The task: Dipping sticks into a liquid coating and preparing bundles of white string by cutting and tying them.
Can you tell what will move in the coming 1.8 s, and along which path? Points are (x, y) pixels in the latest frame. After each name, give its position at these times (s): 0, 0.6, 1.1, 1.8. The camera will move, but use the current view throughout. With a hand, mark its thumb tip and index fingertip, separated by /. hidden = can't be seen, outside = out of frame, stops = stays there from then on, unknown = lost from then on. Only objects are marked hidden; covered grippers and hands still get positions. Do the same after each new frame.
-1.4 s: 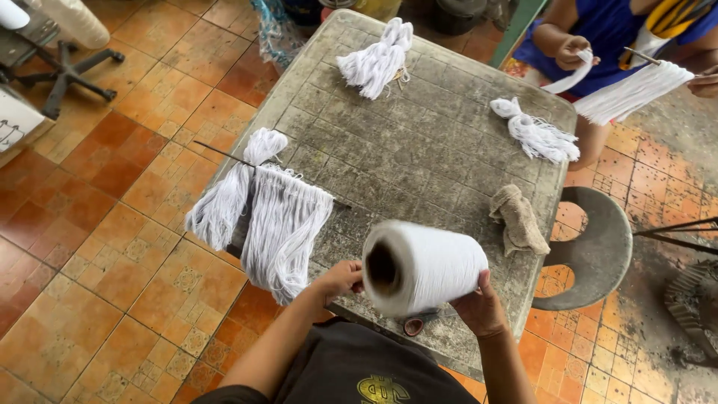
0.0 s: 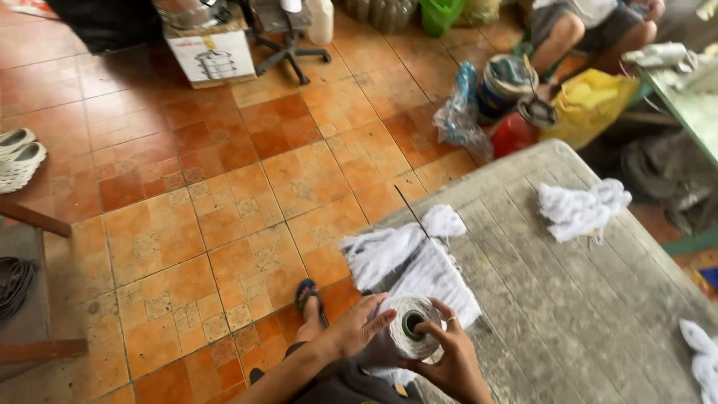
large cone of white string: (412, 328) (229, 227) (210, 136) (218, 26)
left hand: (391, 311)/(386, 293) (225, 222)/(223, 212) (216, 141)/(221, 137) (202, 22)/(205, 27)
right hand: (396, 362)/(412, 333) (223, 248)/(228, 230) (204, 138)/(191, 121) (287, 68)/(293, 74)

